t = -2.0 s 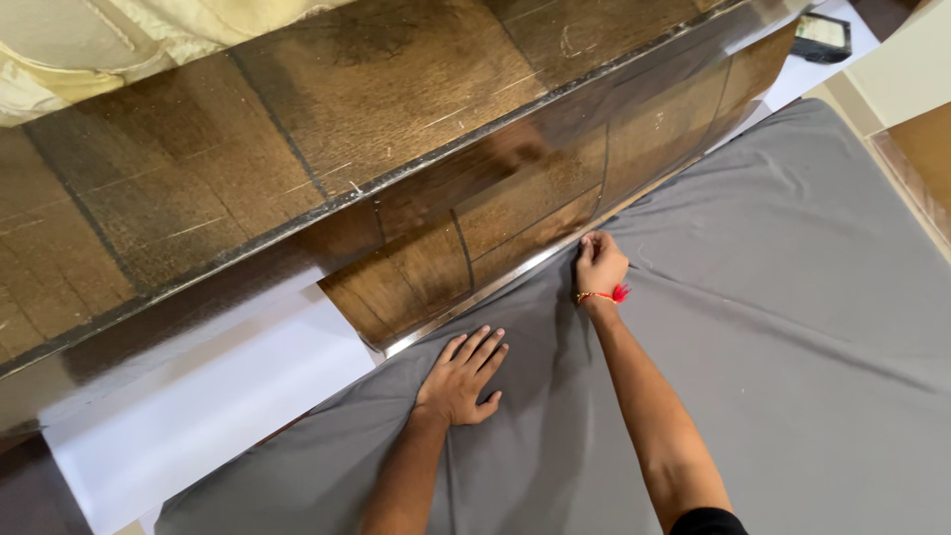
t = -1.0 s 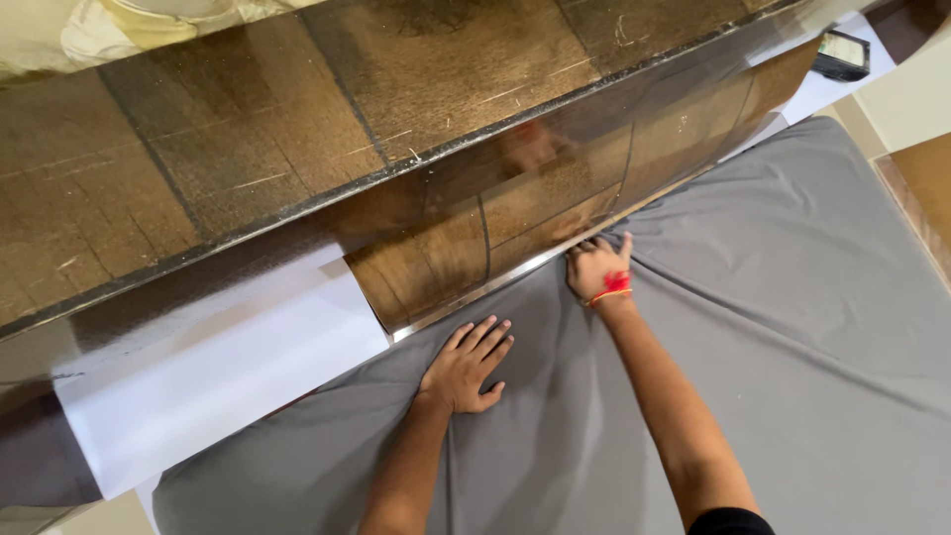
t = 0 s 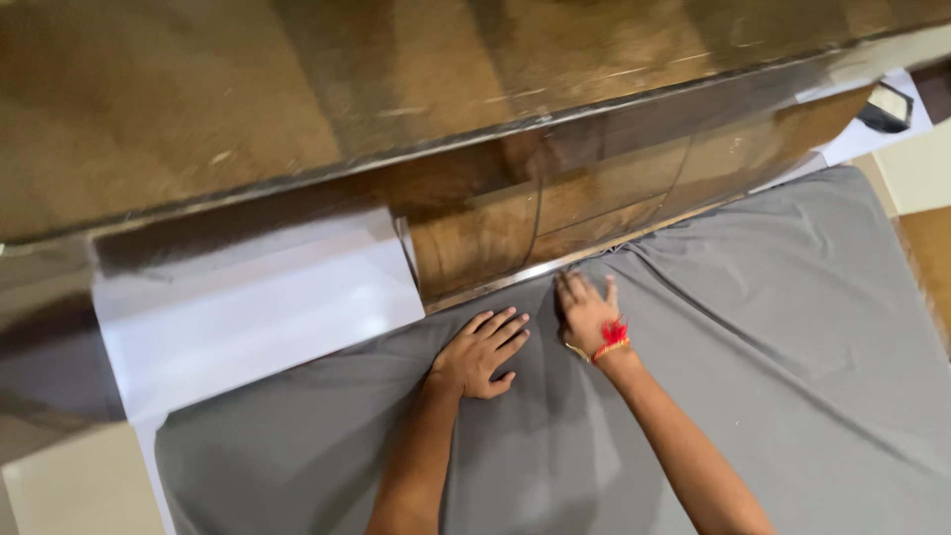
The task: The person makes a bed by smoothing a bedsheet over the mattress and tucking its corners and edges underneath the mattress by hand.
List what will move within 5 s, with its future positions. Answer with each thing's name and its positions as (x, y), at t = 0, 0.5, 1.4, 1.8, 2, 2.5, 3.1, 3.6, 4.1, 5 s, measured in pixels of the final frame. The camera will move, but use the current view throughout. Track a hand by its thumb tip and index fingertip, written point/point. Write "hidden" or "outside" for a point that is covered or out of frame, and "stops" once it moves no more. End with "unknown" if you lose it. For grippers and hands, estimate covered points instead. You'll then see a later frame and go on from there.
grey bedsheet: (706, 401) (690, 408) (616, 462) outside outside outside outside outside (789, 460) (764, 378)
left hand: (510, 374)/(524, 329) (508, 375)/(523, 331) (243, 424)/(217, 420) (186, 423)/(180, 424) (188, 417)/(182, 425) (168, 436)/(179, 435) (212, 426)/(211, 391) (370, 445)/(384, 405) (519, 337)/(572, 297) (543, 366)/(580, 299)
right hand: (566, 328)/(561, 276) (544, 323)/(547, 278) (479, 355)/(496, 311) (354, 444)/(379, 449) (359, 431)/(372, 433) (279, 471)/(287, 471) (203, 447)/(227, 377) (515, 469)/(553, 421) (681, 320)/(706, 305) (658, 265)/(677, 240)

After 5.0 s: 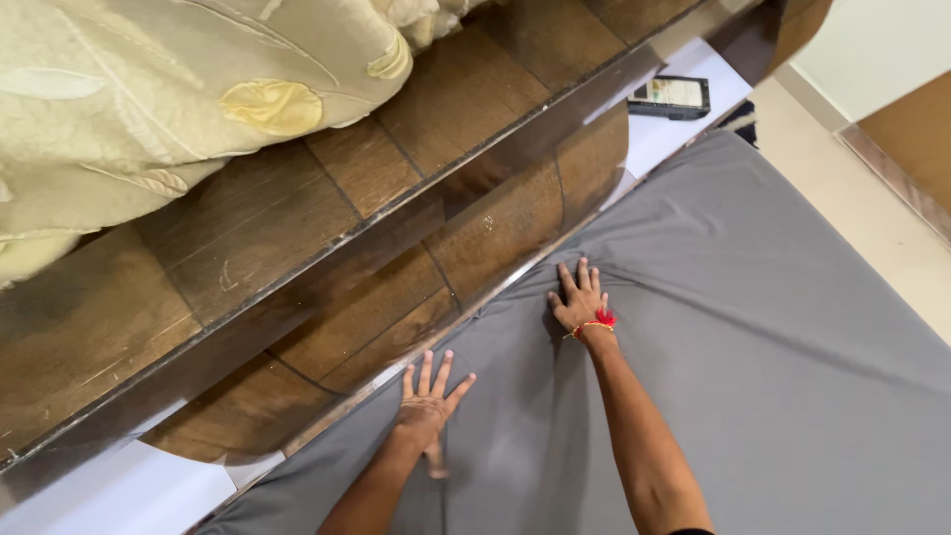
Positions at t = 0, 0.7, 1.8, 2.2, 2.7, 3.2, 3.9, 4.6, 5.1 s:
grey bedsheet: (684, 379) (682, 377) (691, 385) (726, 426) (731, 442) (745, 412) (742, 366) (699, 337) (681, 346)
left hand: (454, 452)/(471, 369) (503, 367)/(488, 319) (504, 371)/(489, 322) (499, 379)/(486, 330) (569, 348)/(558, 306) (586, 323)/(567, 286) (582, 300)/(569, 261) (582, 296)/(575, 256) (586, 296)/(573, 254)
right hand: (550, 297)/(562, 264) (557, 267)/(563, 247) (518, 343)/(501, 298) (560, 358)/(586, 293) (552, 401)/(597, 321) (563, 394)/(604, 318) (649, 244)/(649, 239) (626, 241)/(608, 210) (623, 249)/(610, 210)

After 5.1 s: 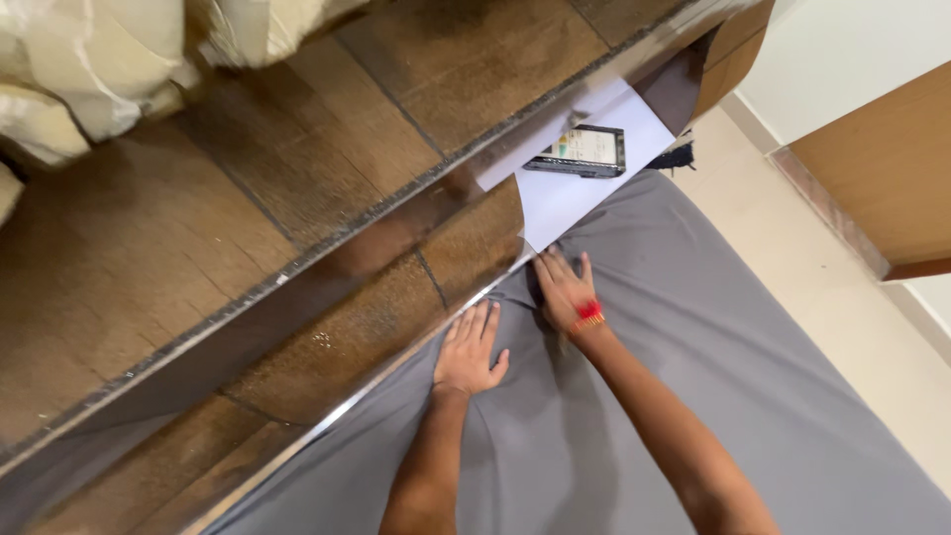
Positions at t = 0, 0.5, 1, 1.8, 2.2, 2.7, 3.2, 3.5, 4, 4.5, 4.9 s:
grey bedsheet: (602, 409) (583, 401) (592, 407) (619, 436) (617, 440) (675, 413) (638, 377) (628, 377) (632, 374) (624, 378) (622, 374)
left hand: (504, 350)/(492, 303) (506, 354)/(493, 307) (511, 355)/(498, 308) (512, 359)/(498, 310) (536, 362)/(506, 314) (565, 347)/(571, 301) (568, 341)/(576, 296) stops
right hand: (550, 294)/(537, 252) (497, 296)/(519, 258) (518, 322)/(502, 292) (572, 364)/(604, 288) (563, 368)/(598, 286) (565, 374)/(595, 295) (609, 258)/(603, 230) (610, 221)/(617, 219) (600, 276)/(581, 240) (588, 257)/(572, 230) (582, 278)/(567, 250)

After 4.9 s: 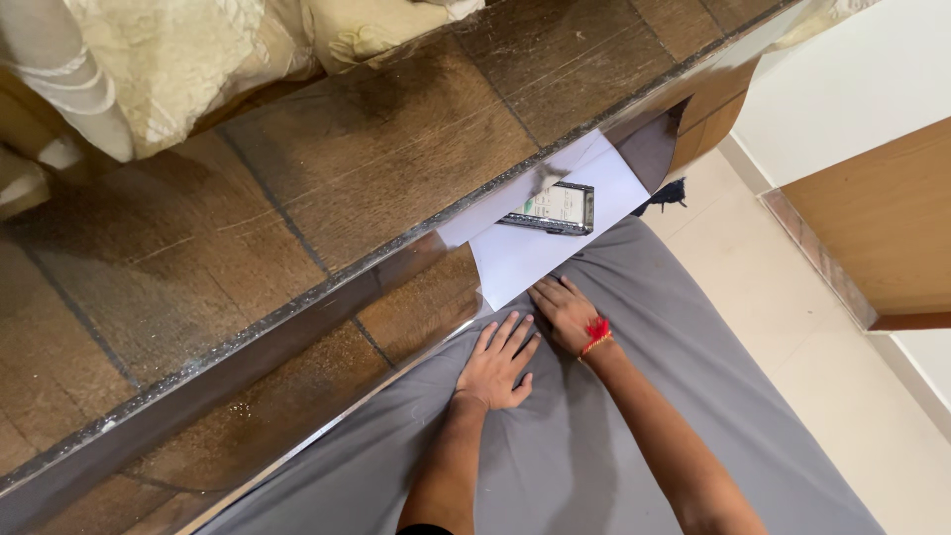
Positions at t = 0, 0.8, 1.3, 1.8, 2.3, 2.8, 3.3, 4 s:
grey bedsheet: (580, 416) (579, 418) (587, 405) (595, 398) (592, 395) (602, 384) (607, 394) (680, 490)
right hand: (543, 314)/(529, 285) (567, 311)/(568, 274) (568, 290)/(565, 243) (597, 259)/(601, 234) (612, 228)/(610, 216) (642, 208)/(648, 212) (628, 240)/(649, 221) (532, 532)/(610, 477)

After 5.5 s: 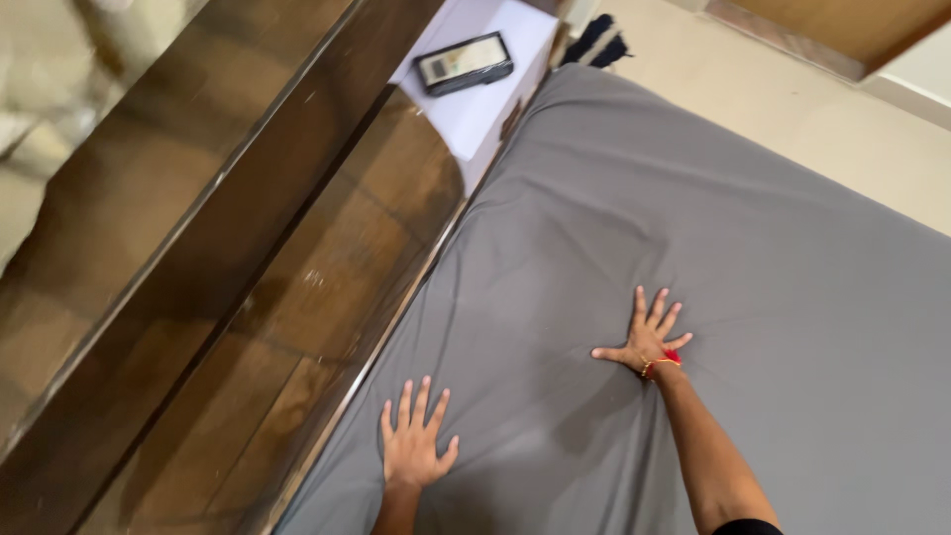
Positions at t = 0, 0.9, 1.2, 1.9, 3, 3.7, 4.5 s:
left hand: (452, 435)/(442, 388) (450, 436)/(442, 389) (449, 432)/(436, 387) outside outside outside outside
right hand: (590, 359)/(640, 288) outside/(572, 507) outside/(541, 532) outside/(534, 528) outside outside outside

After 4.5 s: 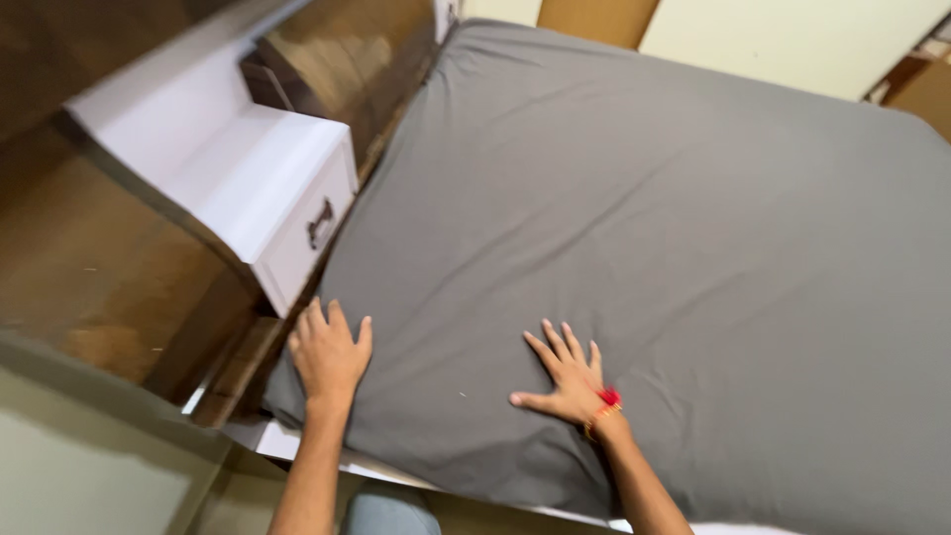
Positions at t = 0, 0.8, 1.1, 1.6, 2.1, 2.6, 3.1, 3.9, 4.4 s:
grey bedsheet: (639, 267) (655, 257) (654, 266) (657, 267) (646, 261) (663, 245) (675, 251) (654, 272) (615, 265)
left hand: (368, 317)/(331, 297) (425, 395)/(418, 389) (487, 434)/(475, 391) (511, 419)/(498, 404) (553, 423)/(539, 361) (576, 395)/(546, 340) (603, 392)/(585, 334) (347, 390)/(326, 378) (290, 409)/(279, 400)
right hand: (513, 403)/(527, 331) (555, 389)/(557, 376) (564, 407)/(568, 400) (593, 423)/(601, 414) (601, 421)/(607, 411) (677, 393)/(708, 401) (732, 405)/(754, 418) (609, 458)/(626, 431) (523, 455)/(534, 438)

